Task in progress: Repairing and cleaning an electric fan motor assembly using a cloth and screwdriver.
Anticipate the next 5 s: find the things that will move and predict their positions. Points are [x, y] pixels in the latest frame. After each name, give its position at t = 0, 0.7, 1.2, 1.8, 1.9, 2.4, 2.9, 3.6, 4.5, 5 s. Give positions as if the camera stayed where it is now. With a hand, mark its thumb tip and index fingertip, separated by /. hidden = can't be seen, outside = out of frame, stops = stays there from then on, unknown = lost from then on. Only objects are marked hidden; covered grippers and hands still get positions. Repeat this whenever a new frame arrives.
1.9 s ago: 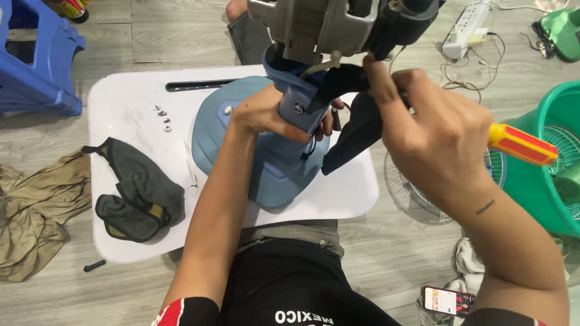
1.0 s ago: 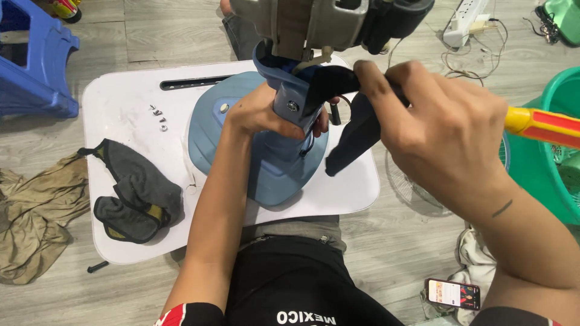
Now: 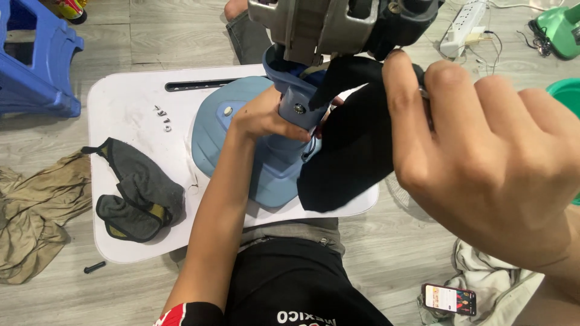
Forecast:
blue fan stand with exposed motor: [297, 96] [298, 95] [300, 96] [298, 102] [298, 102] [298, 102] [298, 102] [295, 90] [284, 97] [284, 99]
black cloth: [352, 138] [333, 149] [348, 148] [322, 184] [313, 187] [303, 202] [295, 202] [346, 195] [348, 194] [322, 203]
red and yellow screwdriver: [567, 170] [568, 171] [576, 188] [386, 184] [373, 184] hidden hidden hidden hidden hidden
left hand: [303, 143]/[332, 102] [303, 139]/[318, 87] [309, 143]/[336, 90] [295, 160]/[292, 133] [307, 167]/[301, 146] [293, 177]/[293, 172] [295, 174]/[313, 167] [326, 114]/[297, 78] [251, 130]/outside unknown
right hand: [438, 62]/[414, 41] [424, 66]/[414, 53] [431, 87]/[417, 54] [322, 158]/[316, 147] [310, 163]/[305, 152] [306, 193]/[287, 169] [297, 187]/[280, 187] [380, 159]/[355, 168] [359, 164]/[353, 156] [321, 176]/[307, 162]

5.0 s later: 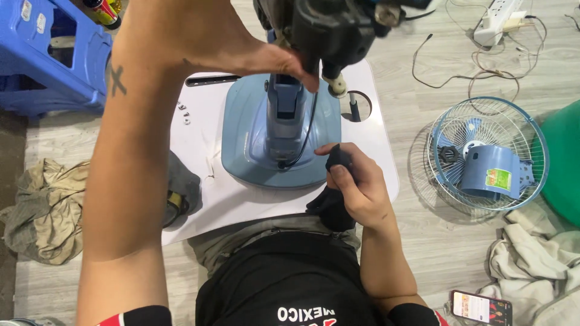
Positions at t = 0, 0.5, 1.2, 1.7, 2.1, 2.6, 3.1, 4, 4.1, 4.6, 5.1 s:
black cloth: [333, 195] [327, 195] [297, 176] [297, 177] [295, 178] [304, 179] [311, 185] [258, 163] [261, 158] [257, 164] [264, 80]
right hand: [333, 168]/[319, 154] [324, 166]/[308, 154] [295, 151]/[309, 103] [296, 154]/[305, 105] [296, 156]/[302, 106] [307, 150]/[310, 110] [313, 155]/[306, 148] [268, 170]/[256, 148] [268, 173]/[252, 150] [274, 178]/[261, 173] [273, 143]/[303, 84]

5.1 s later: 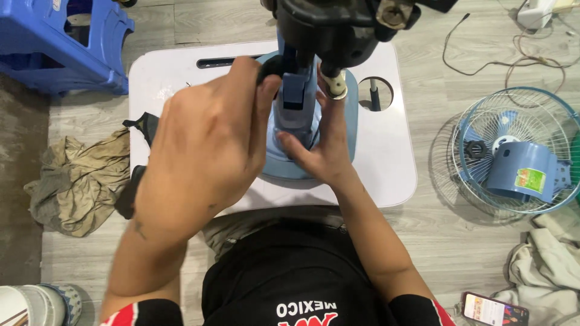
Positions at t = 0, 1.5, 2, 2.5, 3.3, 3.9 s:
black cloth: [269, 69] [280, 45] [267, 33] [268, 32] [278, 41] [257, 17]
red and yellow screwdriver: hidden [103, 141] [96, 160] [95, 163] [108, 154] [67, 158]
left hand: [272, 82]/[257, 96] [268, 44]/[246, 63] [268, 35]/[240, 70] [262, 36]/[235, 63] [270, 41]/[244, 50] [254, 33]/[226, 51]
right hand: [284, 135]/[319, 72] [268, 120]/[309, 59] [266, 119]/[310, 59] [269, 121]/[311, 61] [273, 121]/[309, 67] [272, 119]/[302, 71]

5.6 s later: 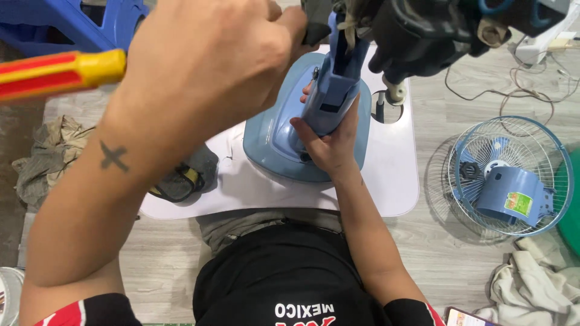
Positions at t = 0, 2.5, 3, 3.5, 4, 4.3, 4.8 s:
black cloth: [316, 27] hidden [340, 27] [327, 34] [320, 35] [332, 61] [335, 49]
red and yellow screwdriver: [77, 72] hidden [73, 84] [47, 101] [73, 125] [98, 117] [111, 56]

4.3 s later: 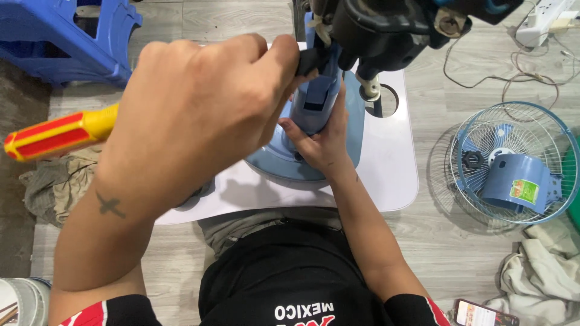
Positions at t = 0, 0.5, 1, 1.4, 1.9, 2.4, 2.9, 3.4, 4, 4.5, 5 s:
blue fan stand with exposed motor: [318, 91] [317, 92] [319, 90] [321, 88] [321, 88] [321, 88] [324, 93] [323, 94] [320, 97] [324, 101] [327, 106]
black cloth: [309, 61] [314, 48] [292, 34] [333, 191] [363, 176] [353, 135] [496, 89] [519, 113] [553, 127] [527, 146] [523, 144]
red and yellow screwdriver: [80, 129] [92, 69] [66, 90] hidden hidden hidden hidden hidden hidden hidden hidden
left hand: [292, 58]/[265, 62] [284, 34]/[269, 42] [275, 39]/[246, 53] [334, 200]/[349, 185] [375, 183]/[383, 169] [342, 148]/[351, 122] [327, 55]/[329, 27] [319, 48]/[326, 26] [327, 41]/[331, 24] [326, 41]/[336, 25] [328, 61]/[335, 32]
right hand: [283, 122]/[319, 74] [279, 126]/[319, 73] [282, 125]/[324, 72] [327, 221]/[362, 161] [352, 194]/[382, 162] [367, 149]/[368, 107] [378, 87]/[386, 58] [394, 77]/[391, 49] [409, 93]/[404, 60] [394, 84]/[390, 50] [405, 83]/[390, 49]

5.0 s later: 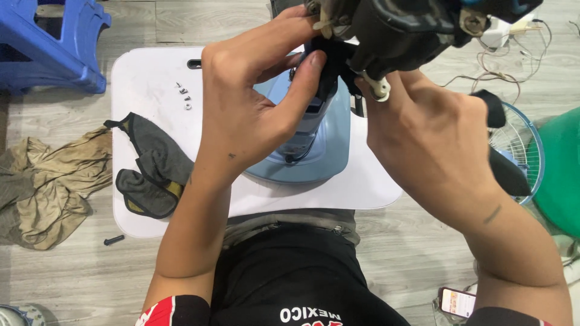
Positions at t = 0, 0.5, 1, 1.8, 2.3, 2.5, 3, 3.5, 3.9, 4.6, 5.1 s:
blue fan stand with exposed motor: [314, 105] [314, 104] [315, 100] [311, 89] stops
black cloth: [497, 136] [510, 144] [360, 107] [289, 169] [306, 159] [300, 163] [333, 163] [313, 177] [320, 176] [327, 181] [337, 205]
red and yellow screwdriver: hidden hidden hidden [313, 161] [439, 173] [344, 176] [395, 205] [393, 194] hidden hidden [358, 240]
left hand: [314, 61]/[322, 32] [316, 65]/[322, 21] [327, 45]/[327, 24] [278, 170]/[286, 162] [253, 142]/[268, 141] [271, 144]/[282, 141] [316, 192]/[328, 177] [301, 172]/[299, 162] [311, 172]/[312, 163] [332, 180]/[339, 168] [326, 124]/[290, 13]
right hand: [387, 81]/[373, 48] [390, 80]/[384, 66] [387, 112]/[390, 91] [319, 166]/[301, 151] [411, 178]/[396, 161] [348, 182]/[345, 154] [329, 195]/[310, 161] [331, 176]/[309, 161] [312, 195]/[310, 150] [302, 195]/[345, 147] [355, 184]/[327, 167]

